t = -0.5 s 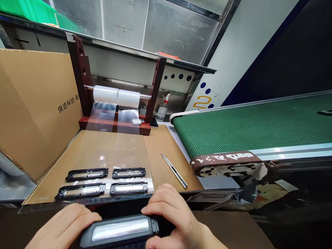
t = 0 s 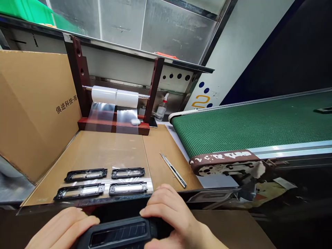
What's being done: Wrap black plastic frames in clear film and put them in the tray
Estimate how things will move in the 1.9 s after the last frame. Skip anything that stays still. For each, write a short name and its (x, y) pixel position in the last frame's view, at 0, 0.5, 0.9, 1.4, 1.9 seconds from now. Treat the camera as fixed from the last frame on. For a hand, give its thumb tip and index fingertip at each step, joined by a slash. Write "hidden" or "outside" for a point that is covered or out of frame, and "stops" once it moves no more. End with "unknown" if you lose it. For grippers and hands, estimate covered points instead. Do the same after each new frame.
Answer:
black plastic frame: (117, 234) (99, 227) (95, 160) (92, 160) (92, 161)
right hand: outside/(143, 215) (118, 229)/(120, 212) (107, 165)/(106, 156) (104, 164)/(103, 156) (104, 165)/(104, 155)

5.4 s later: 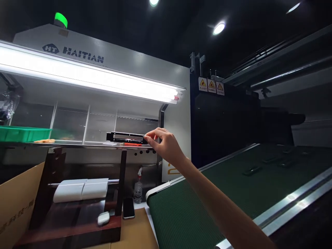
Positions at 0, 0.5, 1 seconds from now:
black plastic frame: (128, 138) outside outside
right hand: (146, 137)/(146, 138) (97, 248)/(100, 242) outside/(78, 248)

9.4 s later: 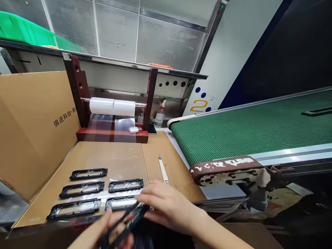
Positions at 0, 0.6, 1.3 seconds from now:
black plastic frame: (123, 224) (135, 165) (127, 170)
right hand: (144, 212)/(137, 198) (145, 171)/(142, 159) (136, 175)/(134, 165)

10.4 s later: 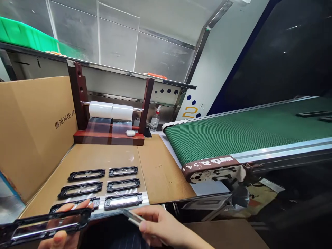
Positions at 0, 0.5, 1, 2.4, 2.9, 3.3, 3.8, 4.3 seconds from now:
silver utility knife: (133, 217) (159, 175) (154, 173) (154, 173) (154, 173) (154, 173) (150, 170) (118, 192)
black plastic frame: hidden hidden (108, 209) (92, 162) stops
right hand: (139, 226)/(127, 214) (158, 180)/(153, 168) (131, 197)/(125, 186) (102, 165)/(101, 159) (109, 161)/(108, 154) (158, 172)/(158, 163) (154, 176)/(148, 170) (126, 191)/(121, 188)

